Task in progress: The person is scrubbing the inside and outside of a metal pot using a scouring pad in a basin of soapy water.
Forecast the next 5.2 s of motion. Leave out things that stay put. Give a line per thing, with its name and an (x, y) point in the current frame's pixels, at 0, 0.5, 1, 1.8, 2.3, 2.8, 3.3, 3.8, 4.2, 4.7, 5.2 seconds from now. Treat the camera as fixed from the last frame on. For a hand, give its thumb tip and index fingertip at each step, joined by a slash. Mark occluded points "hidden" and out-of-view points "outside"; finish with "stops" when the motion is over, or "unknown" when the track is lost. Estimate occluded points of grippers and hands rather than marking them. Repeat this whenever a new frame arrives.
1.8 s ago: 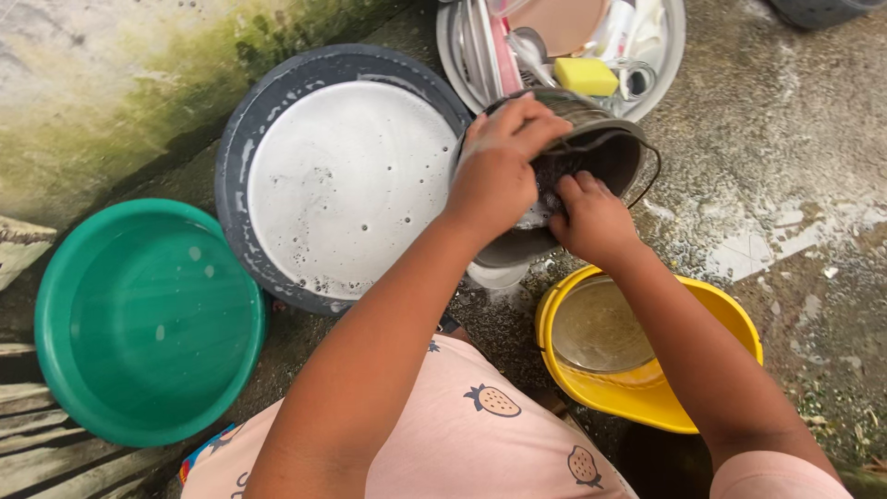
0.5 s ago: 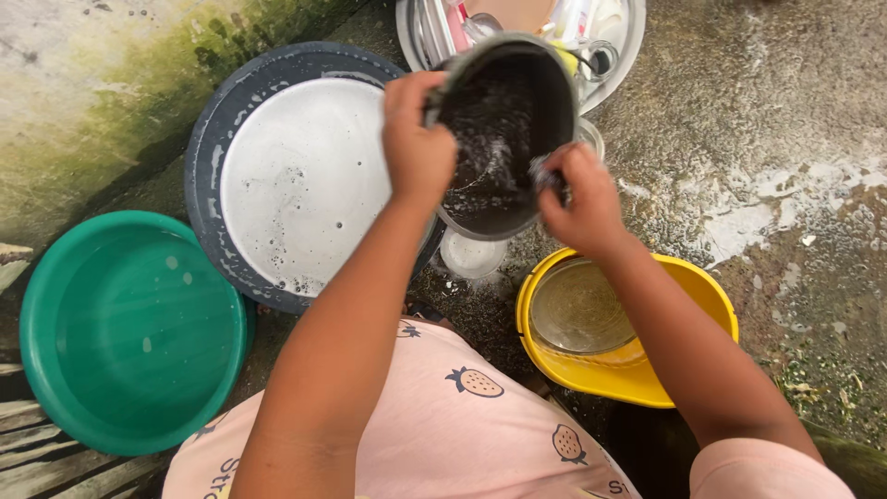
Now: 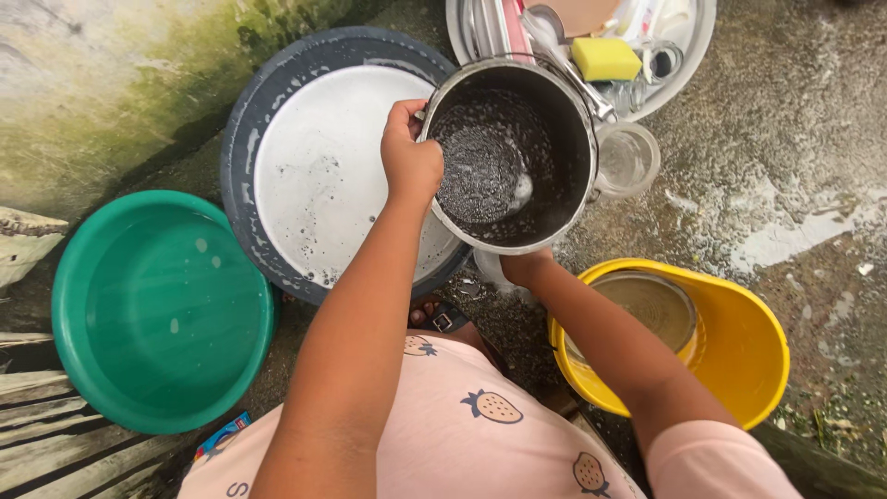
metal pot with wire handle: (506, 155) (493, 171) (495, 169) (496, 172) (507, 174) (518, 174) (521, 178) (520, 178) (517, 181) (517, 184) (514, 192)
steel wool scouring pad: hidden hidden hidden (499, 199) (470, 149) (466, 153) (464, 146) (467, 145) (479, 138) stops
left hand: (433, 144)/(427, 104) (415, 167)/(417, 138) (418, 189)/(410, 152) (425, 178)/(404, 139) (423, 194)/(414, 146) (430, 177)/(421, 135) (429, 174)/(424, 132) (430, 174)/(423, 146) stops
right hand: (494, 260)/(492, 246) (489, 249)/(492, 241) (490, 240)/(496, 234) (498, 205)/(504, 179) (470, 157)/(483, 129) (465, 156)/(484, 128) (462, 140)/(482, 119) (469, 148)/(482, 132) (477, 135)/(495, 129) stops

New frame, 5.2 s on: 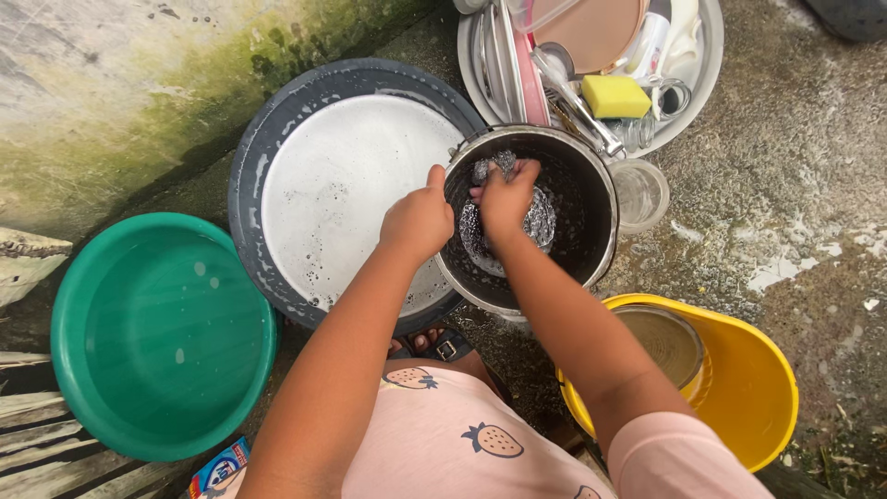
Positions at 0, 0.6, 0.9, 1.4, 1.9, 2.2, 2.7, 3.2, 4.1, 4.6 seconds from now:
steel wool scouring pad: (495, 168) (481, 178) (460, 205) (460, 207) (456, 216) (466, 181) (478, 171) (478, 173) (465, 176) (520, 168)
right hand: (490, 164)/(506, 161) (474, 177)/(492, 167) (450, 211)/(456, 199) (449, 211)/(456, 204) (452, 217)/(454, 203) (462, 184)/(474, 168) (475, 174)/(486, 167) (467, 171)/(488, 160) (464, 178)/(485, 167) (524, 168)/(549, 176)

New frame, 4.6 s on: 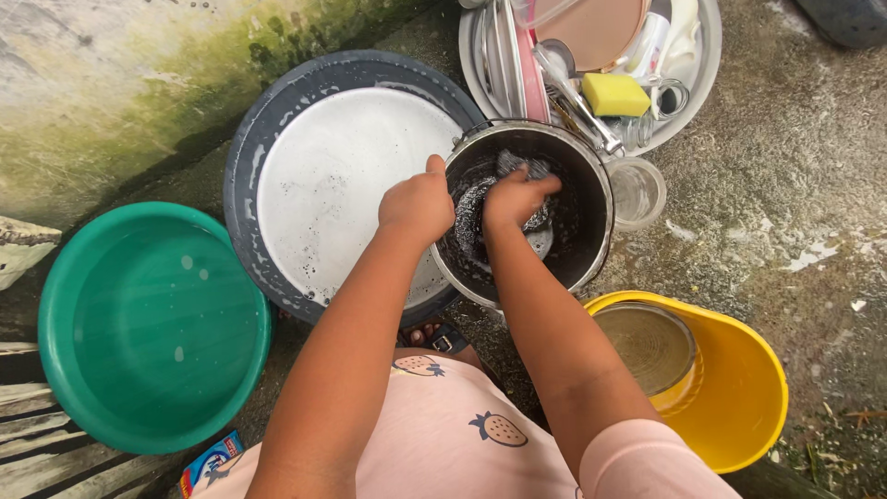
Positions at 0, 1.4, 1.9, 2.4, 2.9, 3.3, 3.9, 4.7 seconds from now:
steel wool scouring pad: (521, 166) (450, 186) (457, 197) (463, 258) (495, 247) (490, 185) (469, 186) (511, 215)
left hand: (441, 202)/(435, 179) (430, 196)/(422, 178) (434, 204)/(427, 180) (425, 198)/(422, 154) (431, 192)/(436, 159) stops
right hand: (525, 166)/(550, 174) (433, 238)/(431, 212) (454, 217)/(459, 201) (482, 260)/(464, 250) (503, 272)/(487, 260) (512, 202)/(508, 187) (476, 212)/(472, 201) (530, 225)/(529, 225)

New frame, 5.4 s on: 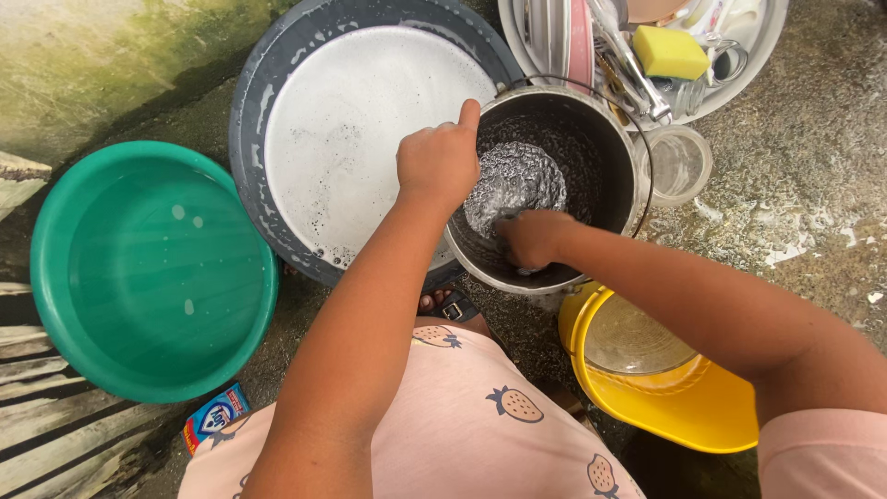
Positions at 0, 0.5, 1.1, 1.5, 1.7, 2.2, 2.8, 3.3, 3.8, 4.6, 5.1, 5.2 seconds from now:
metal pot with wire handle: (542, 190) (539, 198) (543, 190) (545, 187) (542, 191) (536, 197) (530, 183) (507, 178) (491, 176) (332, 81) (474, 151) (493, 159)
steel wool scouring pad: (503, 230) (530, 230) (542, 208) (498, 200) (475, 196) (491, 249) (502, 245) (575, 196) (503, 174) (450, 125) (528, 252) (532, 252)
left hand: (457, 154)/(463, 118) (456, 152)/(462, 127) (462, 145)/(464, 125) (464, 144)/(464, 121) (457, 155)/(460, 124) (459, 149)/(461, 125) (442, 158)/(441, 123) (445, 180)/(425, 135) (423, 229)/(380, 179) (285, 190)/(206, 107) (417, 216)/(403, 182) (432, 217)/(419, 183)
right hand: (507, 256)/(501, 242) (555, 255)/(542, 247) (562, 233)/(558, 223) (476, 189)/(478, 172) (483, 224)/(462, 208) (493, 257)/(496, 253) (504, 249)/(497, 225) (594, 189)/(547, 168) (507, 190)/(494, 150) (454, 117)/(455, 71) (524, 258)/(532, 254) (516, 252)/(520, 243)

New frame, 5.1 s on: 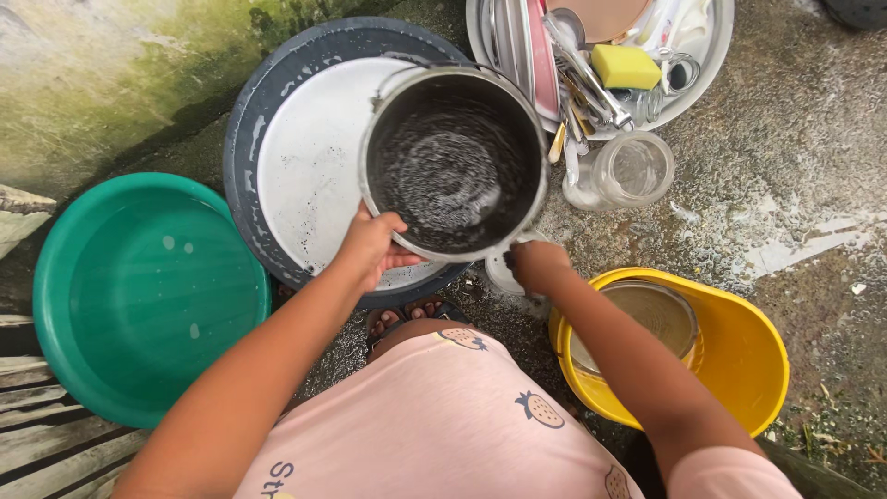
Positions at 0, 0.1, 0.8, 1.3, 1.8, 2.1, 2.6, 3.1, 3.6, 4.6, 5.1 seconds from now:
metal pot with wire handle: (453, 164) (471, 170) (493, 184) (502, 180) (508, 182) (515, 178) (520, 186) (516, 189) (524, 187) (521, 189) (528, 185)
steel wool scouring pad: (513, 258) (515, 258) (541, 255) (571, 253) (484, 164) (485, 158) (449, 205) (453, 195) (451, 196) (445, 180) (456, 214)
left hand: (400, 224)/(387, 194) (415, 225)/(402, 195) (421, 202)/(413, 203) (425, 215)/(417, 222) (452, 277)/(451, 237) (499, 289)/(495, 265) (511, 284)/(493, 271) (505, 285)/(492, 277) (503, 282)/(496, 276) (506, 279)/(507, 277) (508, 278)/(508, 274)
right hand: (509, 264)/(517, 260) (502, 260)/(506, 252) (533, 253)/(534, 245) (568, 265)/(569, 232) (488, 171)/(493, 153) (488, 189)/(496, 143) (454, 200)/(452, 187) (470, 190)/(457, 176) (451, 179)/(454, 172) (461, 140)/(456, 151) (452, 215)/(452, 206)

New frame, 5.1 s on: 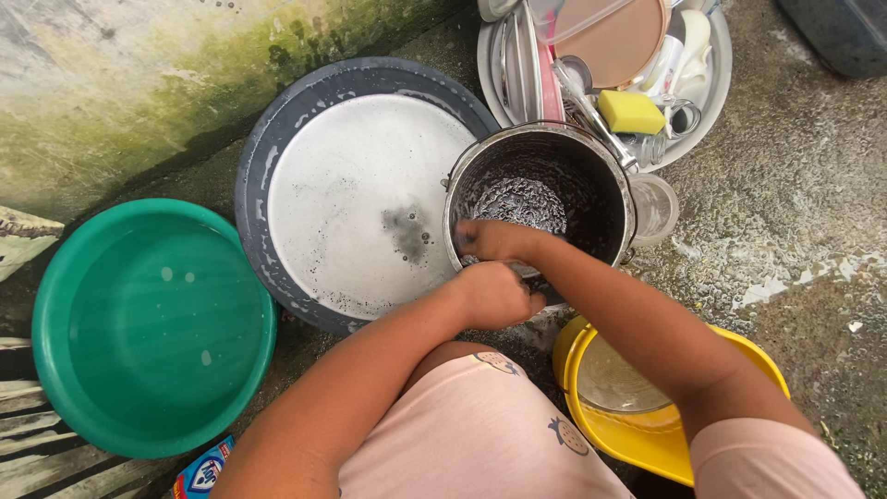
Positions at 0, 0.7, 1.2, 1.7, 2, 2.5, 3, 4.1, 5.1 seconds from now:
metal pot with wire handle: (538, 215) (535, 218) (545, 233) (533, 220) (533, 217) (529, 217) (525, 215) (517, 210) (536, 202)
steel wool scouring pad: (466, 241) (525, 263) (493, 212) (497, 235) (499, 248) (528, 243) (499, 183) (566, 271) (557, 172)
left hand: (520, 307)/(519, 303) (496, 304)/(488, 296) (515, 321)/(500, 309) (517, 312)/(500, 303) (514, 306)/(503, 303) (512, 308)/(503, 302) (511, 306)/(506, 301) (506, 302)/(501, 298) (515, 296)/(515, 293)
right hand: (462, 242)/(461, 233) (529, 279)/(523, 267) (509, 212)/(493, 198) (496, 212)/(481, 199) (519, 257)/(503, 245) (542, 256)/(532, 250) (521, 193)/(512, 180) (551, 266)/(551, 262) (556, 204)/(565, 195)

